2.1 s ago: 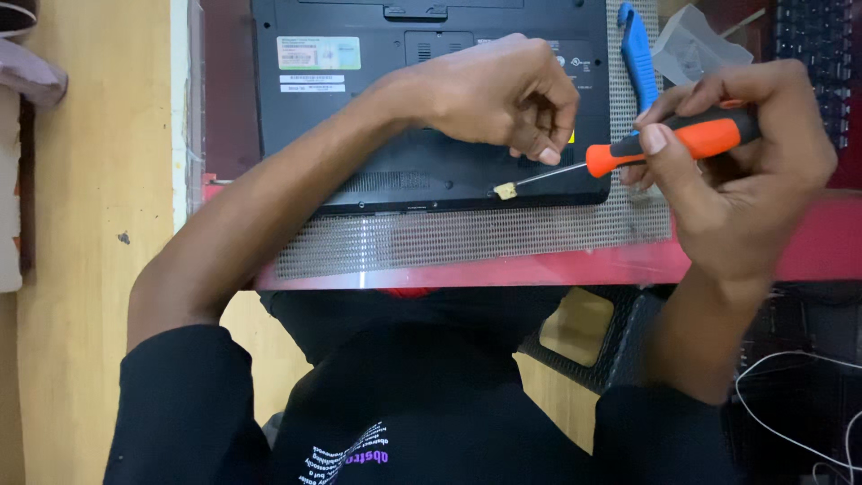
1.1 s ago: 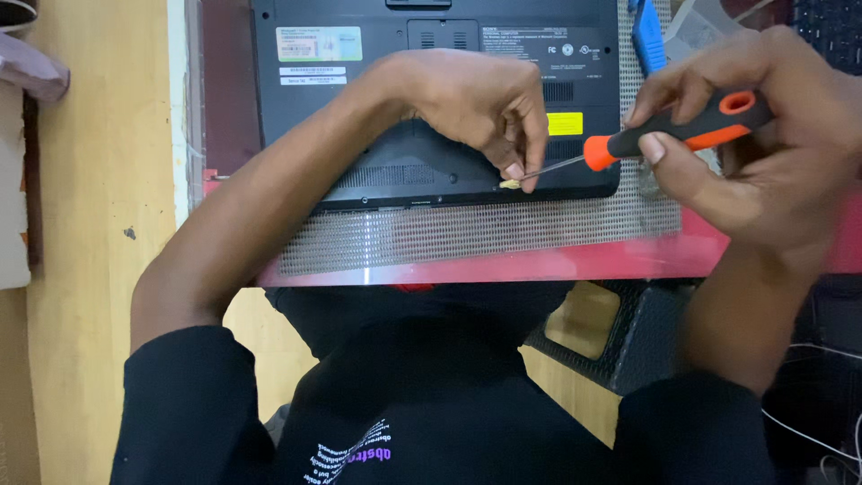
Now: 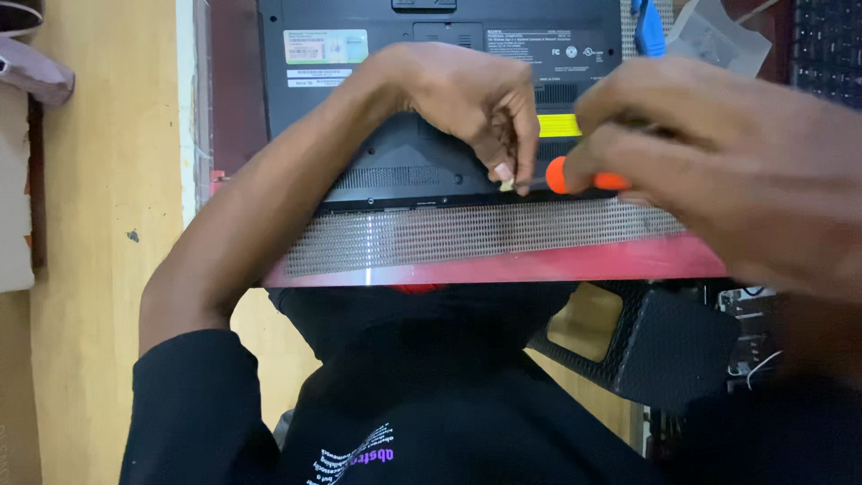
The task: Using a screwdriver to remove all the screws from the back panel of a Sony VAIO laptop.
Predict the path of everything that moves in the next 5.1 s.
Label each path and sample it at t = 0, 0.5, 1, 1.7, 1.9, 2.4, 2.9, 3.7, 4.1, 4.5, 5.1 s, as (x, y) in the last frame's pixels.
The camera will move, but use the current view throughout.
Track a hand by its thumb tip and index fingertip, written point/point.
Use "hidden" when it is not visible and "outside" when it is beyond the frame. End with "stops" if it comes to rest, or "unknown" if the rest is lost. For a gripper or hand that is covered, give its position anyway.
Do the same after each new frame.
orange and black screwdriver: (568, 174) (564, 161) (582, 140) (576, 140) (563, 138) (558, 147) (552, 153) (551, 168) (546, 177) stops
right hand: (644, 195)/(567, 167) (637, 238)/(570, 160) (649, 124)/(577, 105) (608, 161)/(626, 101) (727, 157)/(697, 170) (576, 184)/(579, 91) (570, 201)/(563, 103) (572, 225)/(550, 148) (568, 240)/(549, 162) (574, 245)/(547, 164) (563, 237)/(539, 167)

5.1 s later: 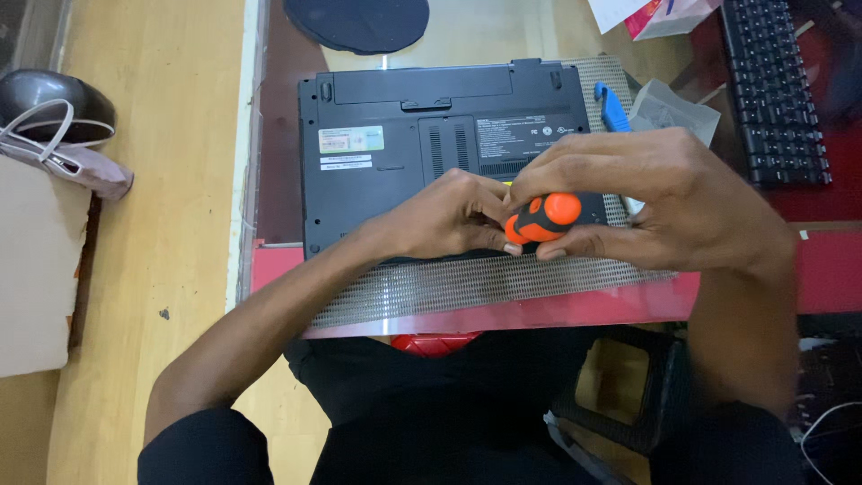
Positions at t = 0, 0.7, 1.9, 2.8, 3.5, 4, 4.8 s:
orange and black screwdriver: (525, 226) (543, 195) (620, 165) (703, 174) (673, 181) (689, 180) (680, 173)
left hand: (522, 258)/(529, 251) (536, 240)/(534, 235) (483, 231)/(517, 212) (555, 242)/(575, 205) (645, 211)/(660, 211) (672, 221)/(646, 217) (663, 219)/(636, 212)
right hand: (541, 267)/(515, 214) (603, 222)/(540, 145) (623, 156)/(659, 117) (710, 197)/(731, 157) (707, 192)/(672, 179) (726, 173)/(725, 147) (845, 197)/(768, 199)

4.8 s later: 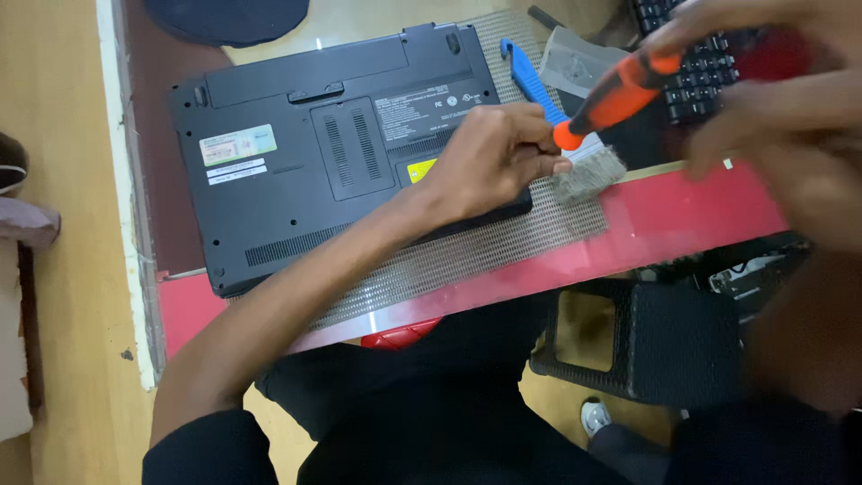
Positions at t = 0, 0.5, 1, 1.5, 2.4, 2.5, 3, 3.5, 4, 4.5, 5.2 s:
orange and black screwdriver: (580, 124) (564, 130) (577, 115) (584, 118) (617, 284) (609, 283) (599, 277) (602, 280) (591, 280) (607, 230) (650, 159)
black drive bay cover with yellow sticker: (428, 176) (428, 176) (428, 176) (428, 176) (467, 166) (494, 83) (364, 38) (282, 9) (280, 10) (279, 14) (232, 4)
left hand: (573, 175)/(546, 172) (567, 177)/(555, 167) (570, 173)/(541, 168) (577, 178)/(538, 161) (502, 199)/(507, 145) (471, 122)/(492, 102) unknown
right hand: (736, 124)/(668, 138) (670, 113)/(670, 5) (567, 135)/(593, 38) (558, 132)/(610, 25) (567, 238)/(531, 195) (564, 235)/(531, 193) (569, 231)/(543, 192) (570, 229)/(540, 202) (577, 226)/(555, 224) (633, 207)/(656, 198) (671, 132)/(728, 136)

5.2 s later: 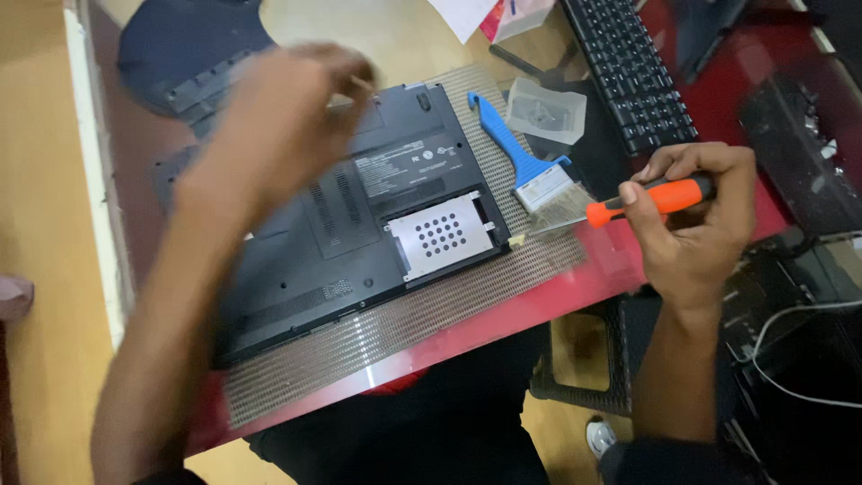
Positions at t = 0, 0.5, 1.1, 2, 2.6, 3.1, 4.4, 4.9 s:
orange and black screwdriver: (614, 207) (563, 197) (559, 193) (567, 195) (558, 194) (554, 201) (678, 163) (497, 98)
left hand: (368, 100)/(379, 103) (544, 240)/(548, 258) (468, 154)/(504, 112) (349, 144)/(359, 132) (465, 224)/(484, 199) (553, 242)/(554, 215) (565, 141)/(551, 142) (449, 98)/(458, 104)
right hand: (629, 183)/(679, 185) (557, 193)/(602, 184) (557, 199)/(577, 177) (570, 192)/(574, 188) (554, 188)/(547, 159) (587, 192)/(562, 159) (713, 107)/(710, 62) (480, 97)/(472, 1)

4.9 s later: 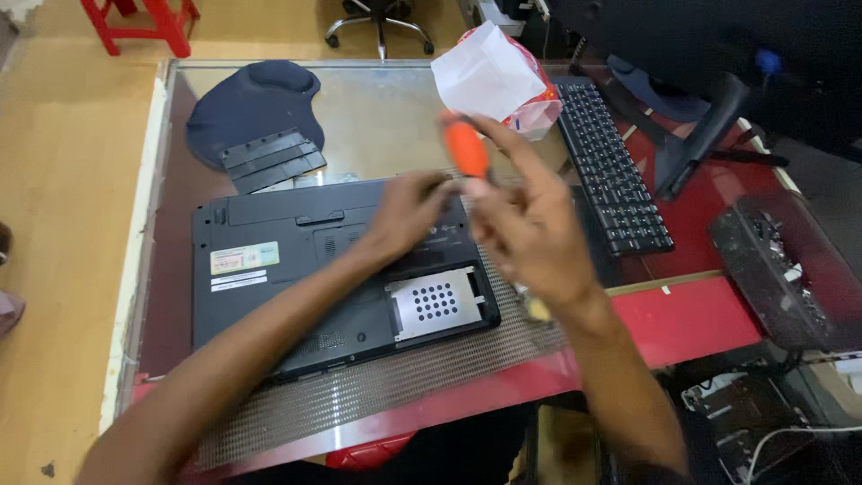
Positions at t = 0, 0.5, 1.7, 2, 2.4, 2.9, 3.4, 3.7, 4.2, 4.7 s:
orange and black screwdriver: (489, 195) (465, 341) (399, 352) (464, 260) (504, 120) (509, 143) (488, 181) (485, 177) stops
left hand: (455, 188)/(463, 193) (384, 210)/(383, 220) (403, 227)/(384, 234) (399, 215)/(395, 225) (397, 208)/(406, 203) (410, 220)/(414, 218) (435, 222)/(445, 215) (469, 224)/(481, 226) (475, 207)/(492, 202) (486, 204)/(487, 199)
right hand: (476, 193)/(476, 125) (427, 452)/(485, 474) (396, 358)/(401, 226) (452, 245)/(482, 129) (504, 93)/(519, 46) (519, 116)/(541, 78) (470, 181)/(502, 154) (496, 174)/(490, 174) (501, 174)/(478, 172) (525, 170)/(485, 170)

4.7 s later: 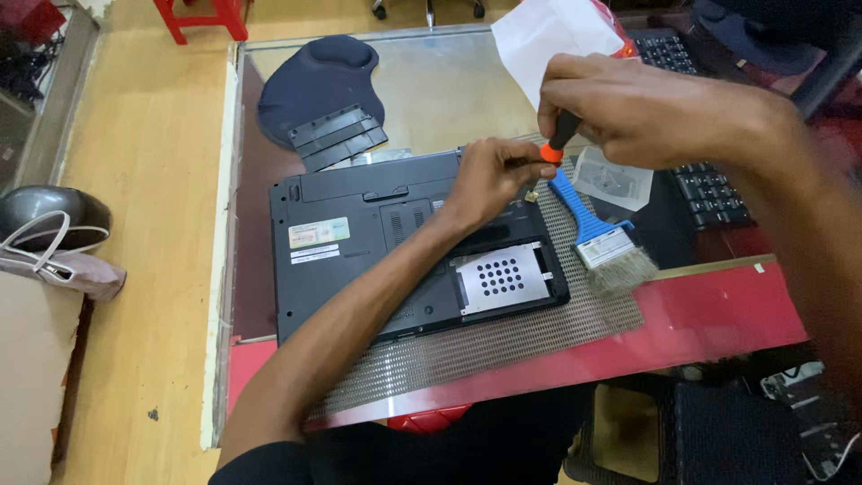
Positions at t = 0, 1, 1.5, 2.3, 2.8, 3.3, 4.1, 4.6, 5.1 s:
orange and black screwdriver: (555, 144) (557, 146) (562, 147) (737, 99) (563, 101) (483, 93) (485, 94) (483, 96) (477, 90)
left hand: (556, 175)/(558, 170) (568, 180)/(555, 182) (567, 184)/(554, 185) (615, 194)/(598, 188) (433, 149)/(438, 144) (440, 165)/(448, 148) (472, 146)/(467, 154) (474, 147)/(478, 150) (482, 128)/(483, 121)
right hand: (606, 136)/(560, 138) (656, 87)/(623, 90) (564, 129)/(574, 63) (778, 41)/(797, 100) (565, 76)/(599, 64) (472, 88)/(489, 72) (460, 61)/(507, 82) (465, 80)/(512, 87) (512, 70)/(466, 76)

